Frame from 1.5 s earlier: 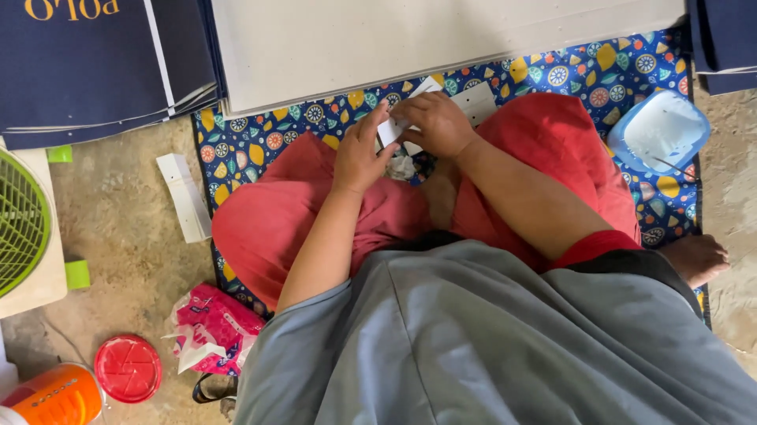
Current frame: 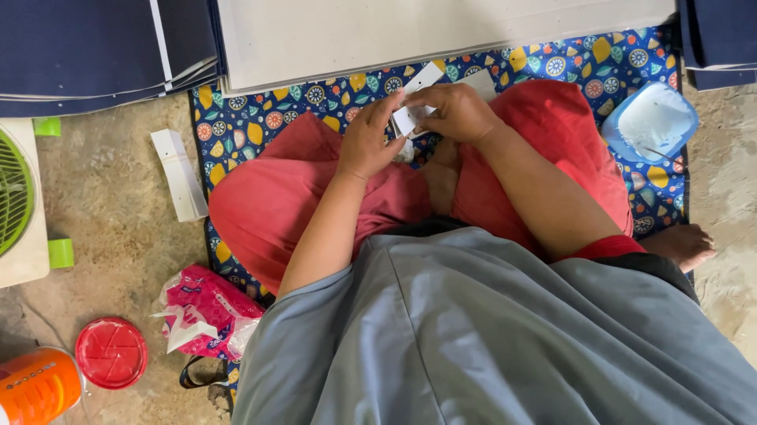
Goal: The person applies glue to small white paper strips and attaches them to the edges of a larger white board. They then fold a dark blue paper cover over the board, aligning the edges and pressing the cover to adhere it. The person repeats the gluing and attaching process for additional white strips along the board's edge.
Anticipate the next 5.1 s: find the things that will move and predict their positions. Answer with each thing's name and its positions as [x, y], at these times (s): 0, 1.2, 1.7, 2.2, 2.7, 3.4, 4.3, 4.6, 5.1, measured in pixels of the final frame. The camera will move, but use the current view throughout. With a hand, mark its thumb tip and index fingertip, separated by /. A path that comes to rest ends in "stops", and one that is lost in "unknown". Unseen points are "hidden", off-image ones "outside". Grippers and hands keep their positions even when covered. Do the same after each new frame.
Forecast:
white paper strip with holes: [406, 120] [480, 101] [539, 90] [590, 87] [683, 101] [652, 95] [657, 97] [657, 97] [654, 105]
white paper strip with holes: hidden [456, 105] [418, 93] [395, 112] stops
thin glue applicator stick: [654, 152] [654, 152] [654, 152] [654, 152] [654, 152] [674, 130] [668, 138] [705, 113] [718, 107]
left hand: [405, 132]/[403, 90] [494, 129]/[482, 96] [446, 97]/[440, 65] [525, 129]/[534, 110] [619, 135]/[631, 107] [609, 127]/[618, 103] [606, 125]/[612, 103] [600, 123]/[615, 98] [594, 125]/[613, 102]
right hand: [416, 127]/[408, 104] [479, 143]/[481, 99] [556, 88]/[542, 64] [636, 87]/[628, 73] [668, 163]/[687, 164] [684, 138]/[692, 129] [708, 149]/[691, 156] [739, 132]/[733, 135] [731, 125]/[737, 131]

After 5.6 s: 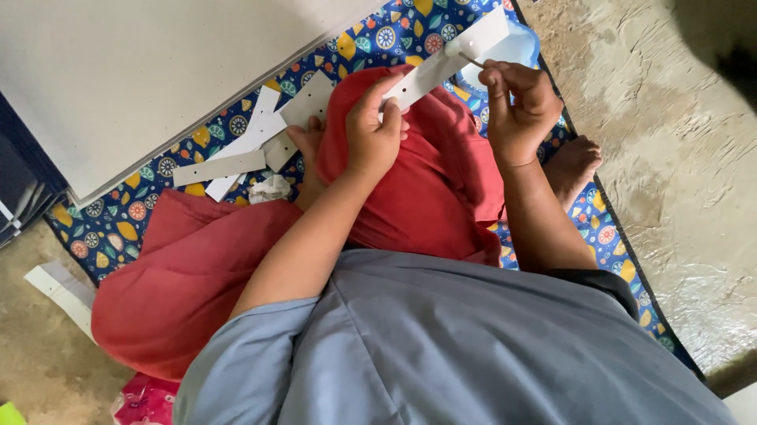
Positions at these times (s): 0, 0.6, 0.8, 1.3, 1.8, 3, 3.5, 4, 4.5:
white paper strip with holes: [442, 64] [441, 58] [439, 64] [440, 62] [438, 63] [435, 66] [306, 67] [184, 90] [199, 90]
thin glue applicator stick: [472, 61] [436, 100] [474, 66] [458, 72] [472, 69] [519, 46] [518, 77] stops
left hand: [396, 106]/[400, 77] [393, 105]/[395, 77] [394, 108]/[399, 78] [393, 109]/[399, 76] [392, 104]/[400, 78] [391, 106]/[398, 82] [286, 130]/[281, 106] [213, 158]/[209, 142] [173, 179]/[140, 151]
right hand: [488, 73]/[501, 76] [448, 111]/[463, 116] [496, 80]/[506, 82] [468, 85]/[478, 87] [496, 76]/[496, 84] [568, 49]/[566, 59] [539, 87]/[546, 72] [198, 172]/[192, 156] [228, 144]/[224, 126]

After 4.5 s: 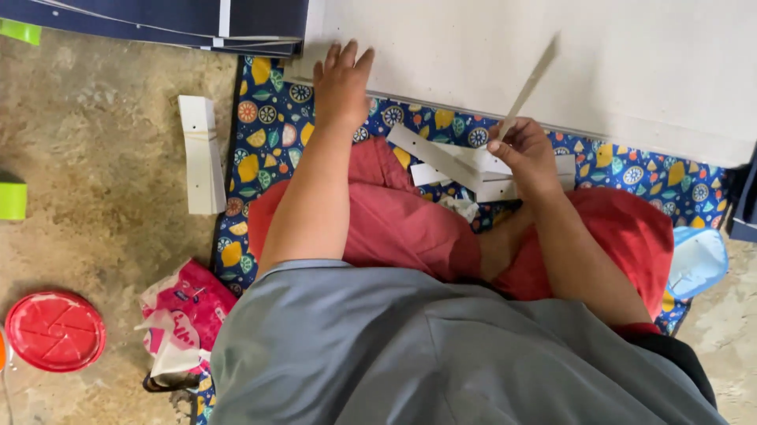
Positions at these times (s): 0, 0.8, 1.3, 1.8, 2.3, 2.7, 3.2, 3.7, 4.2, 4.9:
white paper strip with holes: [528, 87] [509, 79] [507, 75] [528, 65] [528, 59] [515, 72] [434, 41] [394, 48] [432, 46] [407, 95]
large white board sheet: [532, 65] [532, 65] [503, 61] [500, 62] [502, 61] [507, 68] [501, 67] [490, 69] stops
left hand: [363, 100]/[369, 51] [353, 95]/[362, 60] [352, 83]/[365, 79] [375, 71]/[389, 79] [381, 87]/[381, 81] [378, 98]/[316, 116] [365, 95]/[360, 89] [363, 93]/[363, 86] [362, 95]/[360, 92] [346, 104]/[355, 104]
right hand: [491, 147]/[502, 129] [484, 134]/[495, 116] [483, 132]/[491, 117] [488, 125]/[502, 108] [487, 123]/[497, 103] [480, 134]/[494, 120] [435, 63]/[422, 51] [389, 65]/[388, 58] [420, 70]/[425, 61] [434, 123]/[444, 94]

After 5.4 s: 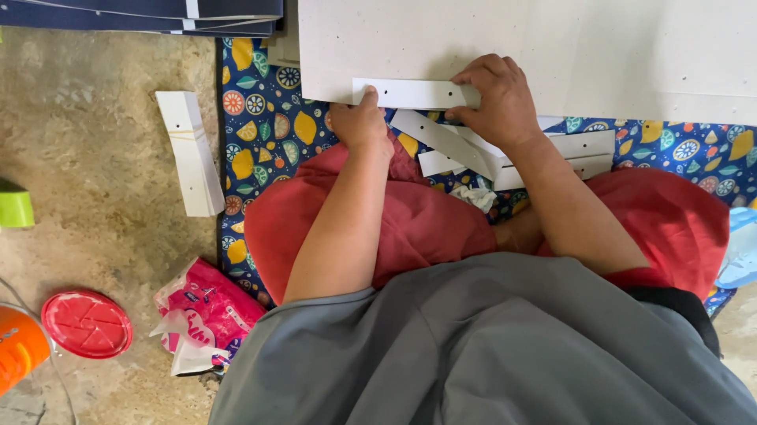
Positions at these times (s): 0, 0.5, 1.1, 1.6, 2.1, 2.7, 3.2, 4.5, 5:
white paper strip with holes: [416, 94] [417, 95] [451, 83] [423, 112] [420, 96] stops
left hand: [369, 89]/[356, 90] [369, 88]/[353, 91] [325, 84]/[355, 88] [351, 92]/[358, 85] [347, 86]/[358, 83] [375, 89]/[357, 83] [372, 83]/[356, 86] [368, 82]/[354, 84] [361, 82]/[352, 85]
right hand: [452, 115]/[457, 84] [452, 120]/[458, 87] [488, 92]/[495, 57] [420, 97]/[383, 100] [443, 122]/[450, 93] [442, 115]/[442, 83] [438, 115]/[441, 83] [432, 118]/[436, 81] [468, 114]/[474, 86]

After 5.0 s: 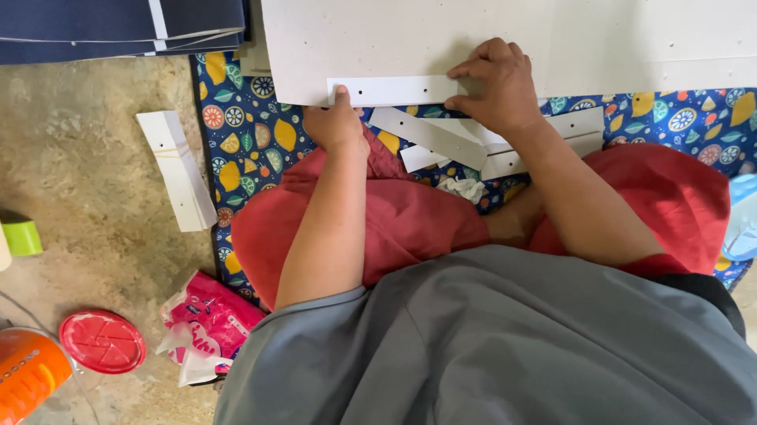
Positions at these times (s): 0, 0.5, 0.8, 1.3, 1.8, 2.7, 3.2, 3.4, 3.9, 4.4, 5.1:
white paper strip with holes: [394, 91] [393, 90] [392, 89] [391, 92] [393, 85] [394, 83] [391, 81] [391, 79] [392, 72] [385, 70] [365, 64]
large white board sheet: [511, 50] [522, 43] [528, 35] [540, 22] [555, 2] [553, 1] outside outside outside [565, 15] [612, 13]
left hand: [339, 88]/[332, 92] [337, 88]/[327, 90] [336, 88]/[329, 93] [336, 91]/[327, 95] [337, 79]/[321, 81] [340, 74]/[289, 77] [338, 70]/[288, 70] [339, 64]/[288, 61] [339, 63]/[284, 51] [335, 57]/[275, 46] [378, 80]/[372, 63]
right hand: [452, 106]/[452, 76] [448, 97]/[449, 73] [446, 93]/[448, 73] [444, 93]/[448, 76] [441, 89]/[449, 68] [444, 85]/[452, 66] [442, 84]/[451, 61] [444, 82]/[452, 59] [443, 82]/[443, 62] [441, 75]/[419, 55] [424, 77]/[401, 58]

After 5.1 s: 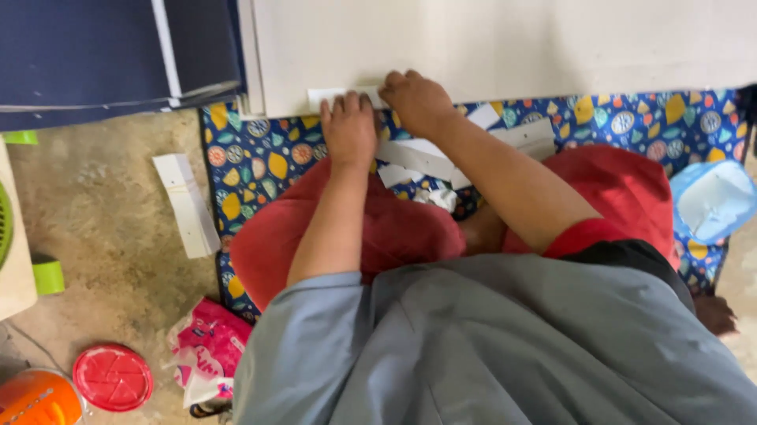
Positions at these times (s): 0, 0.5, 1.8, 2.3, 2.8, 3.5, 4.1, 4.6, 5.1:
white paper strip with holes: [352, 98] [368, 92] [391, 96] stops
white paper strip with holes: [416, 159] [444, 149] [694, 204] [665, 191] [676, 183] [680, 182] [675, 185] [669, 180] [672, 185]
thin glue applicator stick: [703, 222] [703, 222] [703, 222] outside [717, 213] [744, 236] [736, 246] outside [726, 244]
left hand: [366, 111]/[360, 98] [380, 112]/[380, 83] [687, 194]/[680, 169] [641, 206]/[637, 178] [642, 205]/[633, 180] [640, 206]/[642, 185] [628, 199]/[636, 183] stops
right hand: [405, 105]/[384, 92] [526, 155]/[520, 138] [668, 232]/[702, 210] outside [748, 223]/[733, 227] outside [729, 253]/[734, 259] outside [718, 249]/[726, 256]

